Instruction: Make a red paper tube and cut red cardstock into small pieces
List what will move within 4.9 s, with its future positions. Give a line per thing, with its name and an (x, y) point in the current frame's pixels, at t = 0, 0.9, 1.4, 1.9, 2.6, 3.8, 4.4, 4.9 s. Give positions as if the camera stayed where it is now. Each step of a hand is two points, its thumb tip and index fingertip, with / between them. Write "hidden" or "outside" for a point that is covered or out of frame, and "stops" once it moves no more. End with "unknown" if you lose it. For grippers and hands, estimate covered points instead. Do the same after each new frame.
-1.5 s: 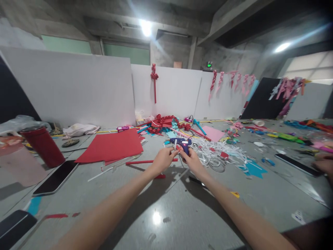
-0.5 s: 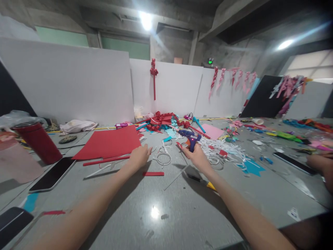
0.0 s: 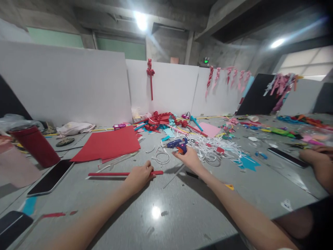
blue hot glue gun: (178, 144) (173, 147) (171, 149) (171, 149) (171, 151) (179, 159) stops
long red paper tube: (122, 174) (120, 170) (121, 170) (121, 170) (120, 170) (127, 173) stops
short red paper piece: (157, 173) (151, 162) (152, 161) (152, 162) (151, 159) (155, 160) (162, 159) (159, 162)
left hand: (154, 175)/(151, 173) (142, 167)/(148, 165) (144, 168)/(150, 163) (144, 168)/(150, 163) (142, 167)/(149, 161) (150, 174)/(157, 166) (153, 175)/(162, 166) (151, 176)/(163, 165)
right hand: (173, 152)/(181, 154) (175, 154)/(176, 152) (176, 155)/(176, 154) (177, 155)/(177, 156) (178, 157)/(177, 156) (159, 164)/(154, 164) (165, 158)/(161, 161) (162, 163)/(162, 161)

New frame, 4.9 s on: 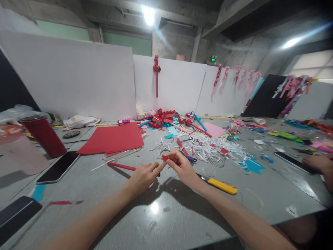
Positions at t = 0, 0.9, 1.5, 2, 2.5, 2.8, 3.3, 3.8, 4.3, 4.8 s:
long red paper tube: (134, 169) (133, 167) (132, 166) (132, 163) (133, 164) (133, 164) (132, 166) (143, 156) (152, 181) (146, 168)
short red paper piece: (165, 158) (168, 163) (172, 159) (171, 161) (171, 162) (171, 163) (170, 164) (182, 146) (180, 149) (179, 148)
left hand: (154, 172)/(167, 162) (150, 173)/(164, 166) (156, 169)/(162, 157) (159, 167)/(160, 166) (157, 167)/(158, 167) (156, 167)/(159, 165) (156, 167)/(161, 163) (137, 116)/(137, 118) (155, 175)/(159, 166) (159, 176)/(164, 176)
right hand: (167, 160)/(167, 158) (167, 166)/(162, 162) (170, 160)/(166, 157) (169, 163)/(166, 160) (169, 164)/(165, 162) (169, 166)/(165, 164) (168, 166)/(164, 165) (181, 149)/(180, 147) (177, 151)/(175, 150) (177, 151)/(175, 149)

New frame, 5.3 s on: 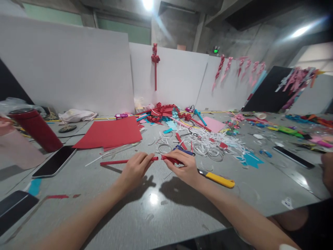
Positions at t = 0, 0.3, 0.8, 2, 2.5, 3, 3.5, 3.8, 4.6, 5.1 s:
long red paper tube: (129, 161) (128, 164) (129, 163) (125, 162) (124, 162) (125, 164) (123, 169) (121, 171) (122, 170) (123, 163)
short red paper piece: (169, 159) (167, 160) (167, 163) (166, 163) (164, 164) (160, 164) (159, 165) (159, 167) (161, 166) (162, 162)
left hand: (150, 163)/(156, 156) (151, 164)/(156, 159) (152, 165)/(156, 163) (153, 166)/(156, 163) (152, 167)/(156, 165) (154, 168)/(155, 166) (151, 168)/(154, 169) (150, 170)/(153, 171) (154, 169)/(156, 168) (147, 164)/(153, 162)
right hand: (166, 161)/(163, 157) (165, 163)/(161, 160) (164, 164)/(161, 162) (162, 164)/(160, 164) (162, 166)/(160, 164) (164, 167)/(160, 166) (161, 167)/(160, 166) (160, 167)/(161, 169) (160, 166)/(159, 167) (167, 165)/(171, 171)

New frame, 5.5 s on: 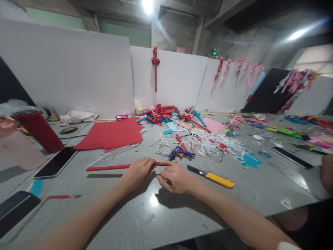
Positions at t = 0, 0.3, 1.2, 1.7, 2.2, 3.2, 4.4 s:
short red paper piece: (164, 164) (164, 166) (161, 156) (161, 163) (160, 167) hidden hidden
thin white stick: hidden hidden (169, 183) hidden hidden (184, 157) hidden
left hand: (153, 167)/(155, 167) (153, 170)/(156, 169) (148, 161)/(150, 160) (153, 166)/(152, 166) (155, 169)/(153, 170) stops
right hand: (159, 179)/(165, 186) (160, 177)/(169, 186) (170, 179)/(170, 182) (166, 160)/(166, 162) (164, 166)/(161, 166) (165, 170)/(158, 168) (162, 172)/(162, 171)

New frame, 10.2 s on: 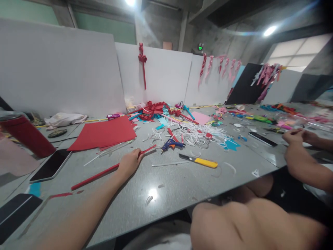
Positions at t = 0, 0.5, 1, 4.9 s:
left hand: (144, 154)/(140, 157) (143, 154)/(141, 156) (143, 155)/(140, 157) (152, 154)/(152, 155)

